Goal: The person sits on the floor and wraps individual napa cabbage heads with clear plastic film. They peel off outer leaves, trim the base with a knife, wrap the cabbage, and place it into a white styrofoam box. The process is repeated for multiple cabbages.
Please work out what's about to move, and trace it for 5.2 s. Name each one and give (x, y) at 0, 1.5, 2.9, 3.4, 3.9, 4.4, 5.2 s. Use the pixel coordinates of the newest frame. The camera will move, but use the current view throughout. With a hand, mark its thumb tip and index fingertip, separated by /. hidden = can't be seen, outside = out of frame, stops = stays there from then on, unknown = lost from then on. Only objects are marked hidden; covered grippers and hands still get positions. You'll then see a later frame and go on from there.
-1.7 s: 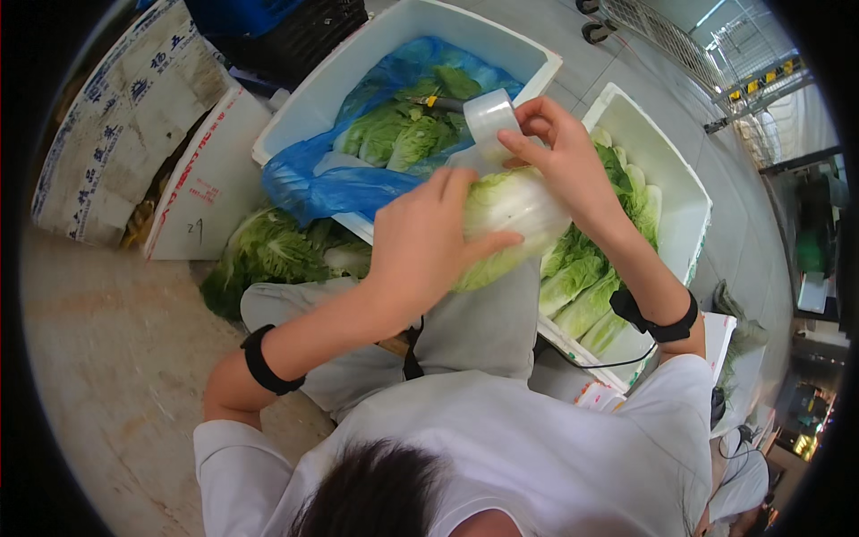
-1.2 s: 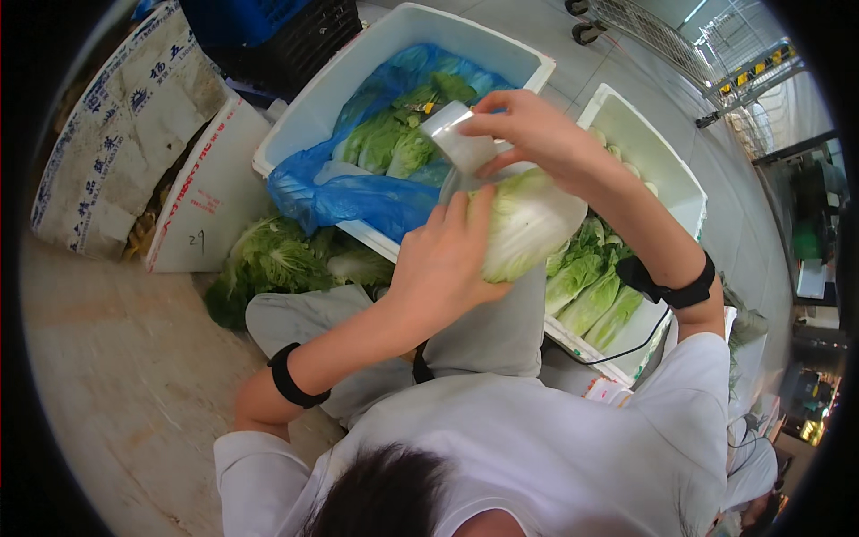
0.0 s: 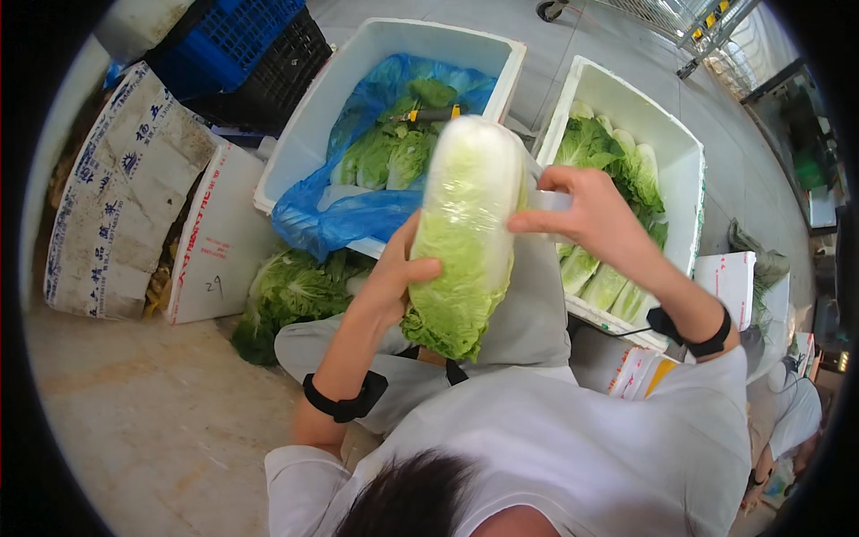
film-wrapped napa cabbage: (466, 235) (471, 330) (376, 274) (432, 320) (459, 319) (372, 254) (414, 265)
roll of clear plastic film: (553, 212) (409, 240) (463, 257) (420, 237) (379, 217) (429, 228) (466, 243)
left hand: (449, 258)/(449, 204) (457, 381)/(461, 284) (307, 328)/(372, 244) (372, 396)/(417, 262) (447, 367)/(422, 274) (365, 267)/(349, 217) (416, 284)/(414, 242)
right hand: (515, 230)/(547, 212) (408, 243)/(410, 247) (444, 291)/(448, 249) (485, 295)/(460, 261) (371, 220)/(364, 217) (414, 241)/(425, 231) (440, 276)/(482, 224)

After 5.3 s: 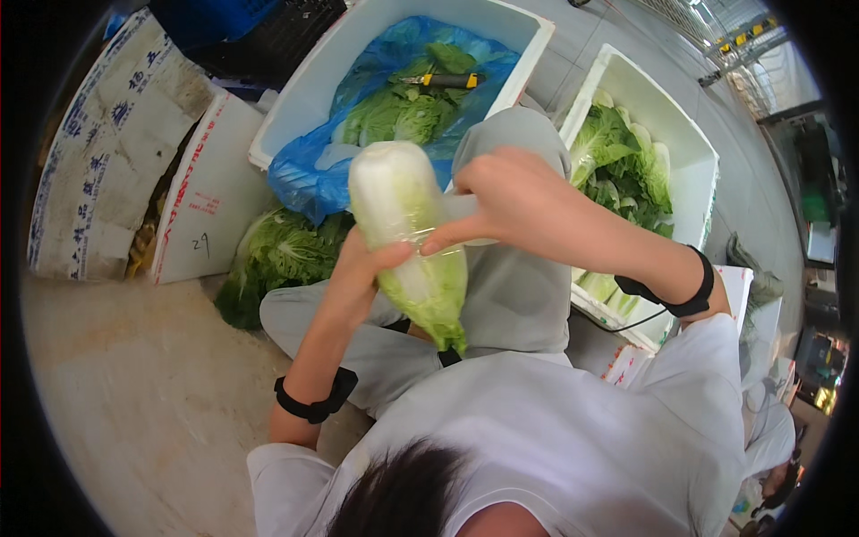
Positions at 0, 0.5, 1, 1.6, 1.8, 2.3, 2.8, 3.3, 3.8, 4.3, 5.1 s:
film-wrapped napa cabbage: (409, 239) (344, 299) (259, 338) (265, 291) (305, 280) (336, 265) (347, 259) (391, 245) (551, 248) (677, 129) (613, 176)
roll of clear plastic film: (466, 217) (461, 234) (436, 178) (421, 146) (434, 98) (581, 121) stops
left hand: (406, 244)/(411, 210) (253, 316)/(366, 227) (179, 315)/(260, 191) (201, 333)/(245, 217) (233, 303)/(284, 223) (259, 265)/(306, 210) (270, 260)/(316, 209) (345, 254)/(381, 198) (519, 69)/(565, 115) (614, 91)/(633, 165) (419, 126)/(442, 139)
right hand: (440, 251)/(492, 207) (421, 269)/(464, 221) (378, 289)/(396, 260) (408, 154)/(423, 134) (433, 107)/(439, 86) (577, 131)/(584, 121) (567, 128)/(578, 117) (422, 328)/(425, 189) (671, 154)/(678, 66) (681, 152)/(690, 112) (622, 167)/(616, 180)

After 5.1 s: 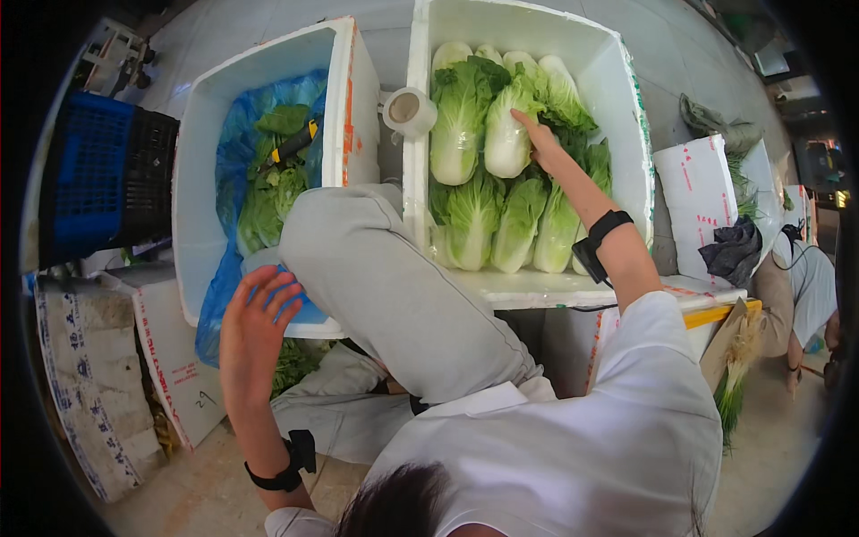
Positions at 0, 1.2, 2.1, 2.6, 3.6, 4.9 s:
film-wrapped napa cabbage: (511, 125) (526, 110) (536, 94) (595, 114) (586, 131) hidden
left hand: (240, 288)/(271, 272) (200, 262)/(228, 244) (430, 116)/(440, 97) (499, 115)/(503, 101) (467, 113)/(468, 101) (234, 344)/(199, 319)
right hand: (512, 113)/(519, 125) (514, 113)/(553, 110) (530, 78)/(555, 86) (580, 111)/(619, 116) (567, 144)/(607, 139) (314, 135)/(315, 124)

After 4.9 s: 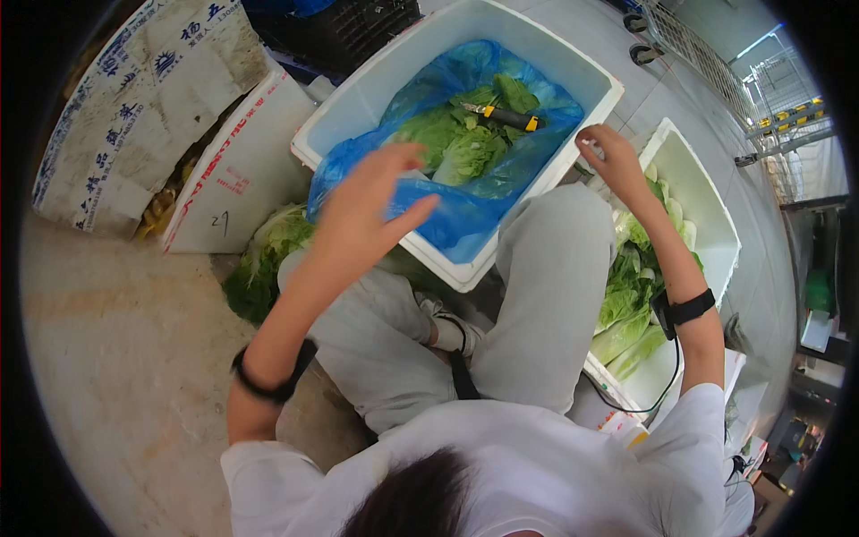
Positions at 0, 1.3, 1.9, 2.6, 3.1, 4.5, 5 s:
left hand: (421, 210)/(411, 157) (453, 205)/(439, 191) (456, 209)/(422, 177) (454, 199)/(444, 188) (461, 214)/(451, 212) (478, 217)/(462, 220) (485, 211)/(477, 219)
right hand: (580, 143)/(583, 137) (529, 182)/(531, 174) stops

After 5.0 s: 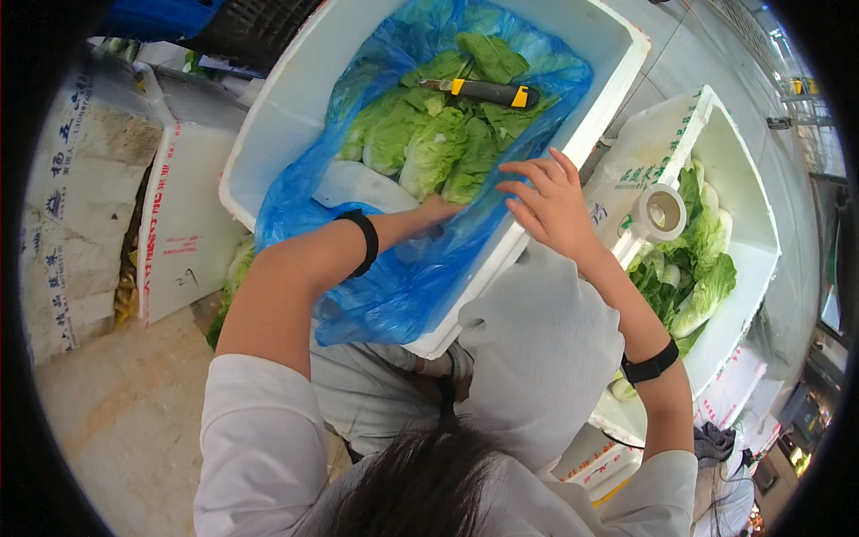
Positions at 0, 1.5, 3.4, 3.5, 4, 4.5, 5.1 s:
leafy unwrapped napa cabbage: (474, 161) (493, 154) (197, 369) (195, 391) (295, 450) (250, 424) (297, 359)
large outer cabbage leaf: hidden hidden hidden hidden (399, 168) (259, 212) (187, 298)
left hand: (471, 209)/(464, 215) (440, 159)/(451, 170) (218, 293)/(271, 250) (220, 302)/(274, 260) (310, 337)/(362, 304) (113, 323)/(126, 241) (163, 339)/(191, 294)
right hand: (511, 203)/(510, 191) (490, 197)/(496, 189) (461, 409)/(439, 339) (428, 406)/(415, 330) (481, 299)/(386, 254) (474, 299)/(379, 265) (461, 255)/(380, 225)

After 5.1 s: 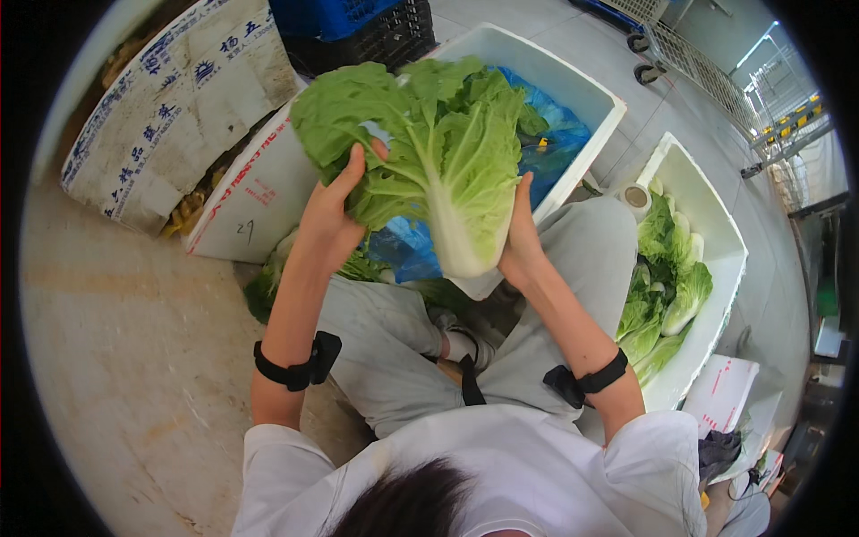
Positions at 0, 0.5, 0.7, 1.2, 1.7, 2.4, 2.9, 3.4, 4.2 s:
leafy unwrapped napa cabbage: (463, 168) (447, 177) (483, 158) (510, 161) (508, 159) (391, 217) (429, 201) (443, 177) (504, 153)
large outer cabbage leaf: (376, 141) (396, 131) (376, 184) (349, 268) (233, 246) (288, 254) stops
large outer cabbage leaf: hidden hidden hidden hidden hidden (370, 206) (415, 190) (408, 167) (399, 324)
left hand: (354, 146)/(379, 141) (348, 158)/(376, 143) (326, 188)/(348, 170) (320, 247)/(353, 230) (213, 241)/(200, 244) (361, 234)/(384, 220) (388, 216)/(374, 192) (374, 200)/(385, 179) (406, 313)/(417, 311)
right hand: (528, 173)/(475, 171) (484, 183)/(473, 177) (497, 172)/(491, 168) (553, 159)/(511, 147) (555, 151)/(493, 139) (501, 184)/(486, 177) (480, 207)/(425, 222) (521, 179)/(469, 183) (535, 161)/(490, 159)

